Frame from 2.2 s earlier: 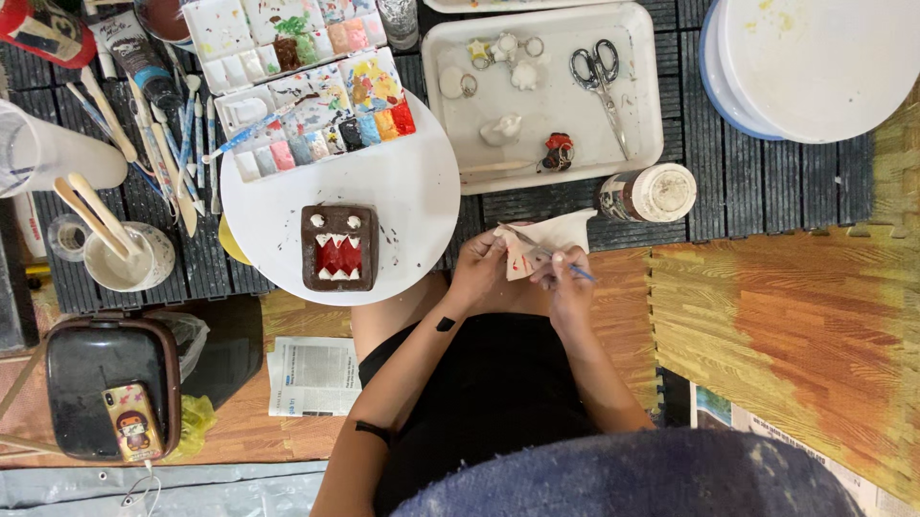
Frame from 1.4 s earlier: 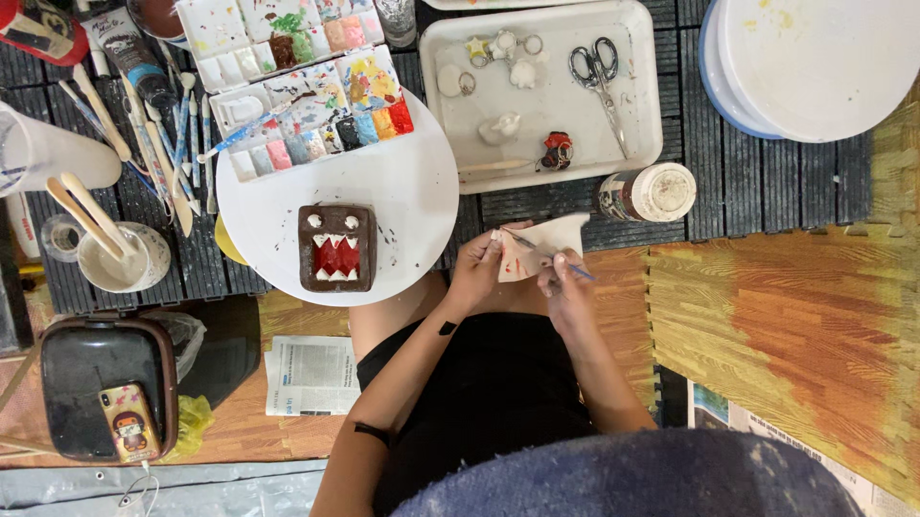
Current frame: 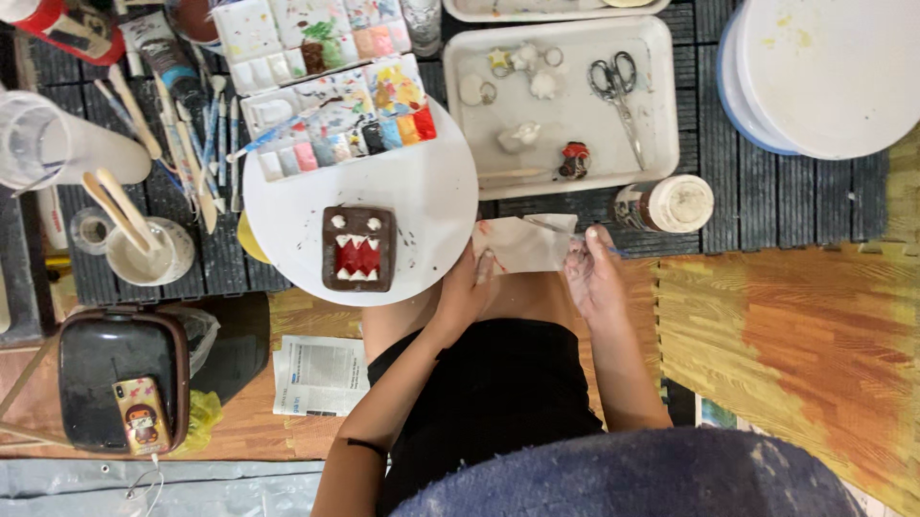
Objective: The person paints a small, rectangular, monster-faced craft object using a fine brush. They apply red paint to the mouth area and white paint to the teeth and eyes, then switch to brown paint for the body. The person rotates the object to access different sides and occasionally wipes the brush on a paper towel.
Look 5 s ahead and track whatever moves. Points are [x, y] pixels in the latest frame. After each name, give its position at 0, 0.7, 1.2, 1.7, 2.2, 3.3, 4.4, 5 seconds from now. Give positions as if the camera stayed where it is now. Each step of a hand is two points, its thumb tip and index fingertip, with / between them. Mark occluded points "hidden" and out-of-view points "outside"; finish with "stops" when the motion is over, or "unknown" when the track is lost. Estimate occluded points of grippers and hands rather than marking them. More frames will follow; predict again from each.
fine blue-handled paintbrush: [581, 238] outside outside outside outside [536, 242] [547, 243] [551, 223]
paint-stained paper towel: [526, 243] [476, 253] [469, 258] [483, 246] [483, 241] [490, 247] [493, 236] [441, 256]
left hand: [491, 255]/[473, 223] [503, 258]/[483, 208] [530, 245]/[528, 200] [526, 253]/[517, 206] [523, 252]/[508, 216] [481, 280]/[463, 240] [482, 273]/[462, 236] [419, 312]/[417, 298]
right hand: [592, 233]/[589, 238] outside outside outside outside [533, 237]/[532, 231] [545, 243]/[546, 237] [563, 229]/[560, 224]

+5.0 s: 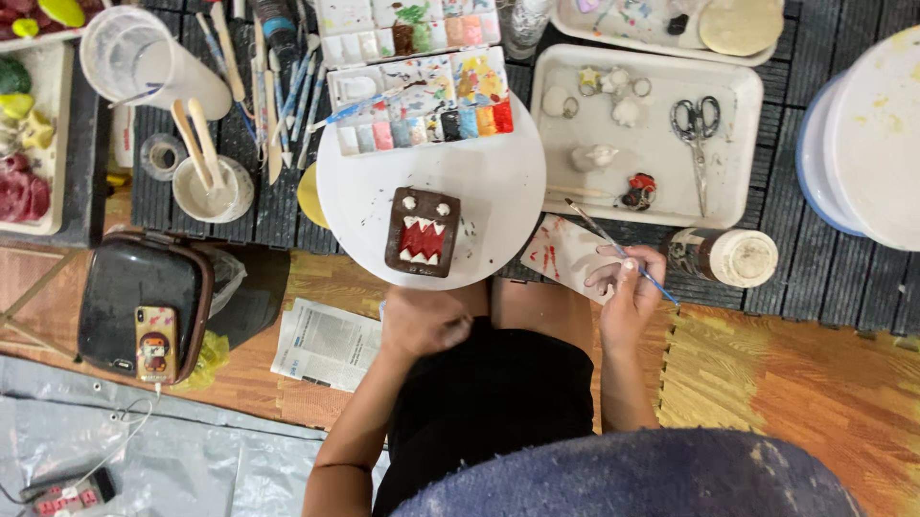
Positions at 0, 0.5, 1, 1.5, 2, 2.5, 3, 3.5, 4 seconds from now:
brown monster-faced craft block: [423, 233] [423, 233] [423, 233] [423, 233] [420, 240] [420, 244] stops
fine blue-handled paintbrush: [621, 251] [614, 260] [605, 260] [601, 244] [566, 116] [451, 48] [445, 52] [574, 224] [539, 282]
left hand: [464, 309]/[467, 294] [458, 276]/[362, 224] [466, 290]/[360, 233] [461, 297]/[374, 216] [443, 297]/[376, 183] [441, 296]/[380, 187] [433, 283]/[379, 186] [434, 290]/[371, 186] [433, 276]/[380, 187]
right hand: [633, 260]/[629, 255] [613, 260]/[611, 258] [608, 258]/[606, 258] [609, 249]/[609, 246] [557, 109]/[557, 101] [425, 46]/[427, 41] [432, 50]/[424, 40] [574, 216]/[573, 216] [525, 268]/[523, 261]

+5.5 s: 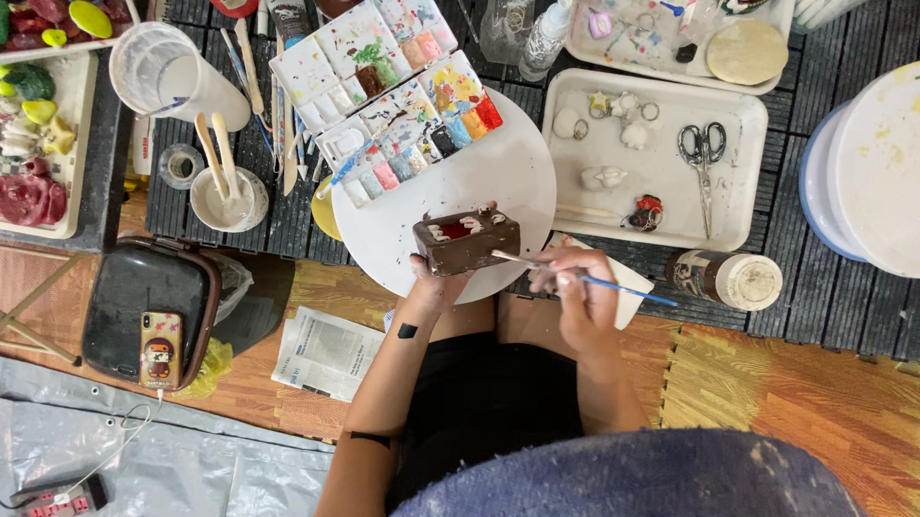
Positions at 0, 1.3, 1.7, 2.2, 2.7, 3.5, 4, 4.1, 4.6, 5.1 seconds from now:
brown monster-faced craft block: [466, 241] [474, 242] [474, 248] [473, 249] [471, 253] [477, 264] [495, 255] [497, 255] [508, 261] [508, 264]
fine blue-handled paintbrush: [582, 279] [605, 282] [595, 284] [612, 286] [621, 280] [637, 303] [619, 322] [617, 328] [626, 316] [610, 309]
left hand: [406, 266]/[480, 211] [422, 272]/[477, 207] [423, 277]/[487, 211] [424, 280]/[484, 212] [419, 285]/[479, 212] [441, 298]/[478, 209] [494, 316]/[476, 203] [497, 318]/[477, 204] [517, 321]/[488, 209] [526, 317]/[499, 218]
right hand: [564, 272]/[558, 264] [587, 271]/[583, 265] [576, 274]/[572, 266] [591, 275]/[589, 269] [610, 274]/[605, 267] [636, 297]/[630, 287] [595, 307]/[597, 301] [595, 315]/[594, 307] [603, 306]/[597, 300] [589, 295]/[584, 292]

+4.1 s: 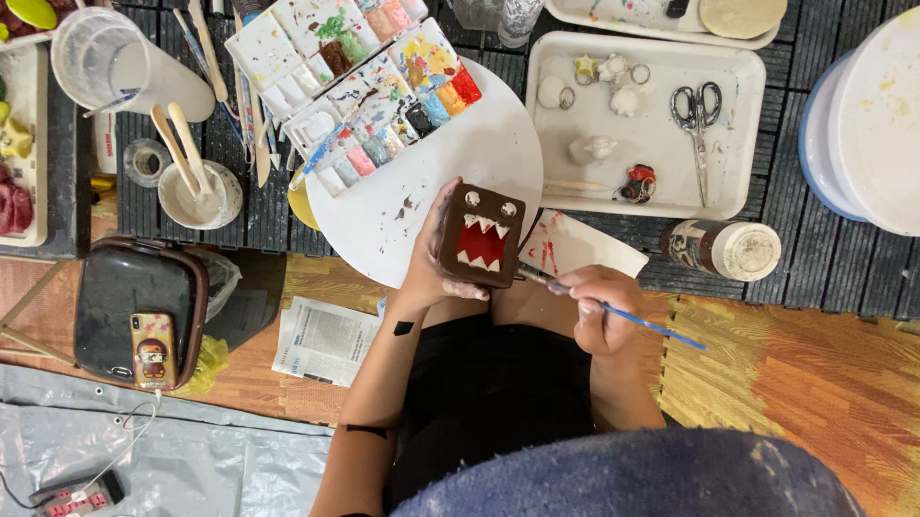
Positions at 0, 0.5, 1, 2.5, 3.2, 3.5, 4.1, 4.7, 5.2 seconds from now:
brown monster-faced craft block: [480, 236] [492, 241] [494, 244] [504, 250] [505, 252] [504, 252] [497, 260] stops
fine blue-handled paintbrush: [607, 307] [617, 295] [601, 287] [593, 281] [598, 284] [606, 278] [607, 280] [597, 290] [588, 292]
left hand: [482, 303]/[458, 181] [504, 303]/[469, 186] [515, 298]/[481, 196] [516, 299]/[505, 212] [514, 300]/[507, 212] [514, 301]/[506, 214] [504, 308]/[492, 209] [501, 309]/[501, 224] [498, 314]/[503, 228]
right hand: [583, 296]/[583, 286] [592, 284]/[586, 278] [577, 273]/[573, 269] [569, 264]/[565, 264] [576, 267]/[571, 267] [586, 266]/[579, 265] [585, 271]/[575, 273] [574, 281]/[565, 282] [556, 281]/[556, 281]

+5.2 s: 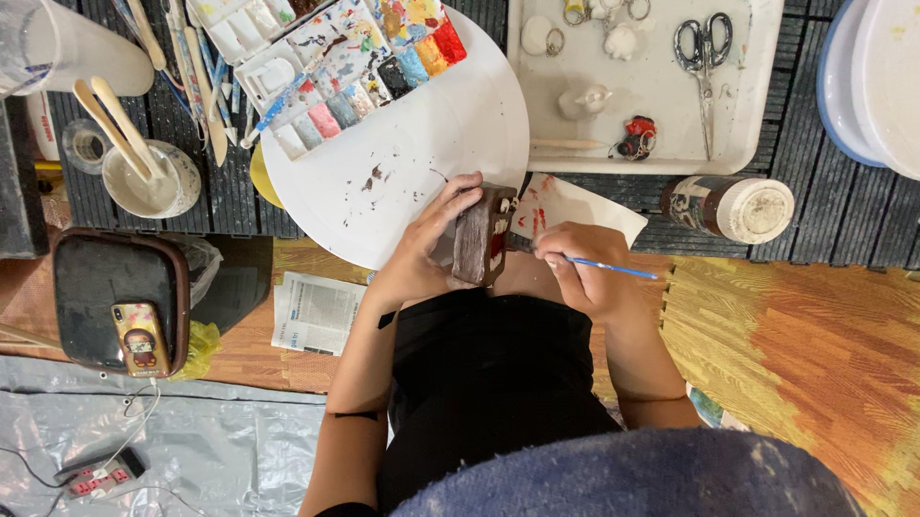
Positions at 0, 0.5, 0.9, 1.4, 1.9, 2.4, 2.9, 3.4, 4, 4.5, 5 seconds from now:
brown monster-faced craft block: [482, 236] [480, 234] [480, 232] [444, 213] [412, 232] [415, 238] [414, 232] [417, 232] [419, 221] [406, 216] [407, 217]
fine blue-handled paintbrush: [579, 260] [551, 256] [567, 252] [637, 256] [529, 308] [512, 312] [530, 304] [527, 307] [554, 279] [543, 262] [568, 246]
left hand: [485, 286]/[484, 194] [485, 288]/[484, 195] [484, 286]/[483, 194] [416, 281]/[417, 142] [349, 276]/[425, 154] [365, 284]/[420, 165] [365, 282]/[418, 162] [371, 276]/[417, 160] [370, 272]/[419, 151] [344, 263]/[407, 145] [344, 253]/[414, 150]
right hand: [544, 249]/[545, 249] [518, 248]/[525, 249] [533, 242]/[537, 244] [630, 260]/[625, 243] [496, 306]/[502, 289] [475, 301]/[478, 295] [493, 296]/[493, 288] [490, 298]/[490, 288] [525, 277]/[517, 263] [514, 256]/[509, 246] [545, 243]/[543, 229]

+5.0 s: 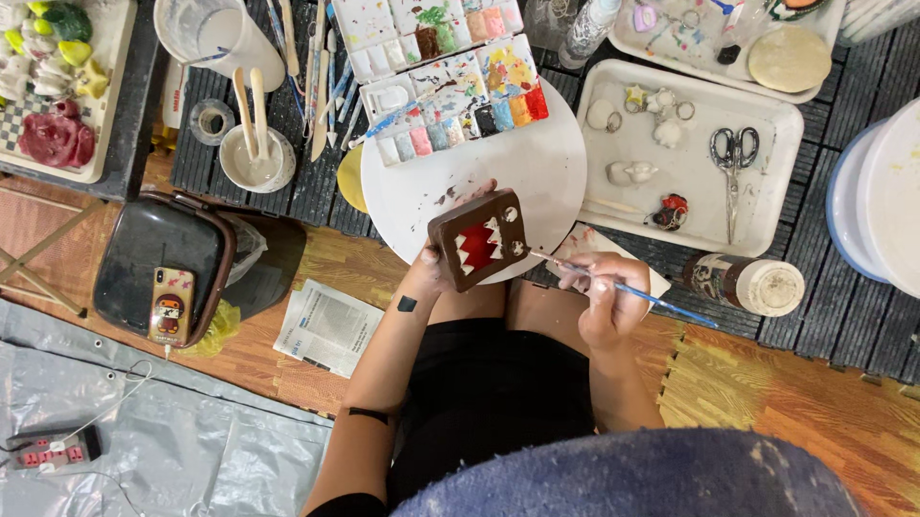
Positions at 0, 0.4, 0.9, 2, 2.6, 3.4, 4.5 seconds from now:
fine blue-handled paintbrush: [621, 286] [612, 273] [608, 262] [585, 302] [591, 290] [589, 294] [573, 284]
left hand: [427, 253]/[491, 187] [408, 235]/[479, 182] [402, 224]/[473, 180] [406, 230]/[473, 182] [411, 242]/[486, 188] stops
right hand: [602, 279]/[599, 268] [597, 266]/[594, 257] [596, 257]/[589, 250] [559, 287]/[558, 281] [566, 279]/[560, 272] [558, 277]/[557, 272] [545, 254]/[545, 253]

